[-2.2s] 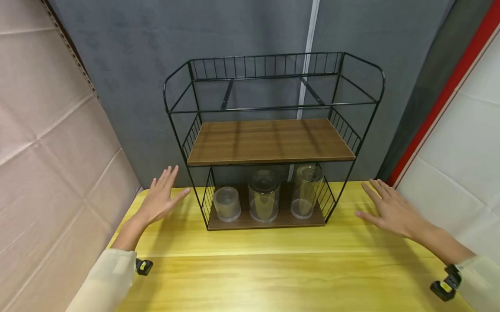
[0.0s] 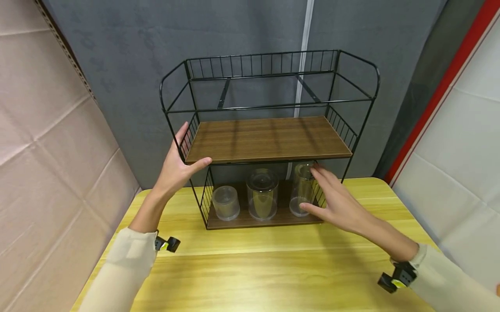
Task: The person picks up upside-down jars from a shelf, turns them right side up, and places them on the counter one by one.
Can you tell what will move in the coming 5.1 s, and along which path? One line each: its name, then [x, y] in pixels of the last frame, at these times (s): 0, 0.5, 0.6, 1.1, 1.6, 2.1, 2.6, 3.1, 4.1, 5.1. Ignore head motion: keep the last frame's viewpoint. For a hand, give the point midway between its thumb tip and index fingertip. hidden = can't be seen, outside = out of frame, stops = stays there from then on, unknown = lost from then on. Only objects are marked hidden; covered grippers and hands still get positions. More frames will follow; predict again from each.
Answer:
tall narrow clear jar: [304, 190] [304, 190] [304, 190] [304, 189] [304, 190] [304, 196] [301, 207] [288, 204] [269, 195] [252, 201]
left hand: [197, 140] [198, 140] [198, 141] [198, 141] [198, 141] [192, 142] [169, 153] [203, 186] [241, 201] [229, 197]
right hand: [308, 187] [301, 174] [301, 174] [302, 172] [300, 174] [301, 181] [303, 187] [307, 184] [303, 179] [313, 186]

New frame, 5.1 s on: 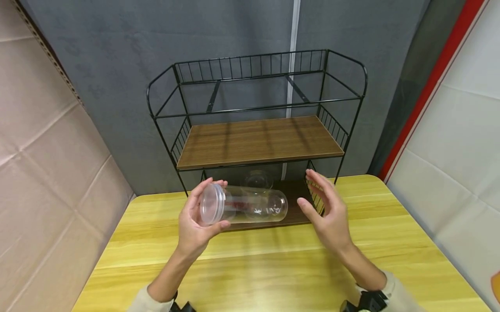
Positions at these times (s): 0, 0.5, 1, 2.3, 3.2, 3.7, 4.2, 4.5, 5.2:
tall narrow clear jar: [244, 205] [225, 209] [208, 217] [192, 234] stops
left hand: [221, 201] [209, 204] [195, 211] [186, 224] [189, 221] [175, 212] [205, 209] [227, 211] [249, 195]
right hand: [305, 187] [350, 160] [346, 150] [331, 136] unknown

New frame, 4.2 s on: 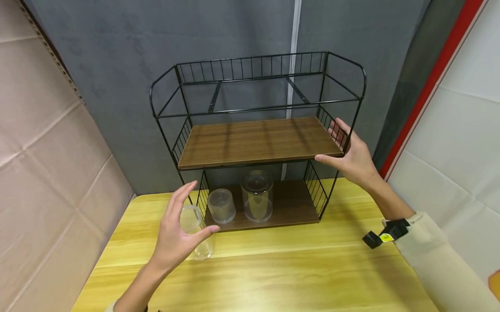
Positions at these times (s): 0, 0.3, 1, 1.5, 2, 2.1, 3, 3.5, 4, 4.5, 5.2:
large wide clear jar: [257, 196] [257, 196] [257, 196] [257, 196] [259, 196] [259, 197] [260, 197] [264, 200] [271, 204] [276, 202] [278, 201]
left hand: [206, 208] [228, 210] [249, 194] [253, 186] [258, 182] [259, 182] [260, 183] [259, 186] [257, 189] [247, 189] [240, 191]

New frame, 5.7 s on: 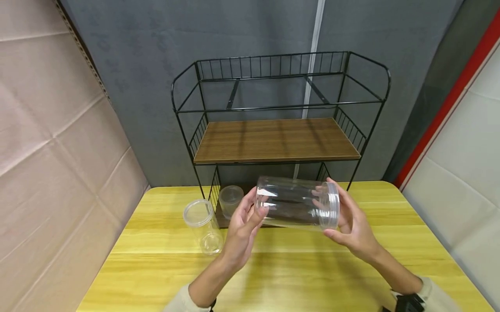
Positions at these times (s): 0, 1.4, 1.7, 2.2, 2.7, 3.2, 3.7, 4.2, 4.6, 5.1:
large wide clear jar: [298, 204] [329, 210] [340, 217] [348, 227] stops
left hand: [261, 198] [190, 155] [194, 151] [201, 146] [203, 143] [203, 142] unknown
right hand: [326, 206] [349, 207] [351, 209] [352, 219] [352, 221] [354, 220] [341, 220] [312, 214] [288, 211] [269, 208]

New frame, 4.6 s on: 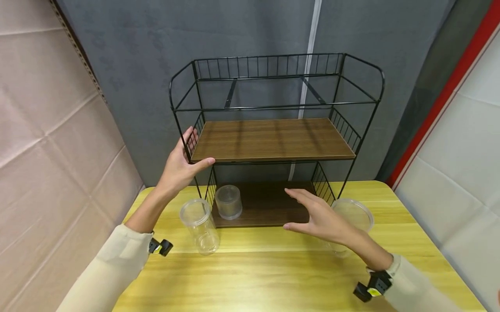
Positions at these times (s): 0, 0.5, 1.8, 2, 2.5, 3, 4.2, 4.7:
small frosted jar: [229, 202] [229, 202] [229, 202] [229, 202] [230, 203] [235, 203] [248, 211] [262, 213]
right hand: [285, 210] [266, 207] [235, 196] [233, 197] [226, 197] [231, 196] [246, 205] [264, 207]

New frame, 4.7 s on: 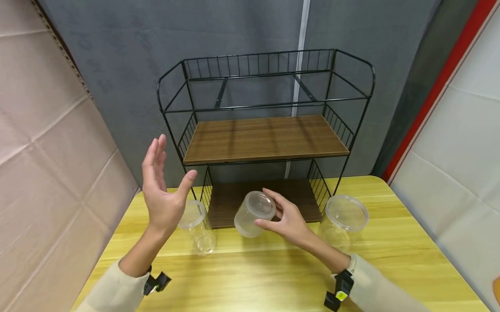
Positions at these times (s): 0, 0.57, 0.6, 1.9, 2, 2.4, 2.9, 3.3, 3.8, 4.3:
small frosted jar: [255, 214] [267, 207] [268, 207] [268, 204] [267, 204] [266, 208] [260, 215] [258, 222] [257, 233] [257, 239]
left hand: [173, 155] [232, 195] [234, 197] [259, 205] [258, 205] [256, 206] [255, 212] [257, 220] [259, 229] [260, 236]
right hand: [259, 207] [277, 200] [278, 199] [291, 199] [297, 196] [338, 170] [349, 145] [344, 142] [341, 138] [340, 138]

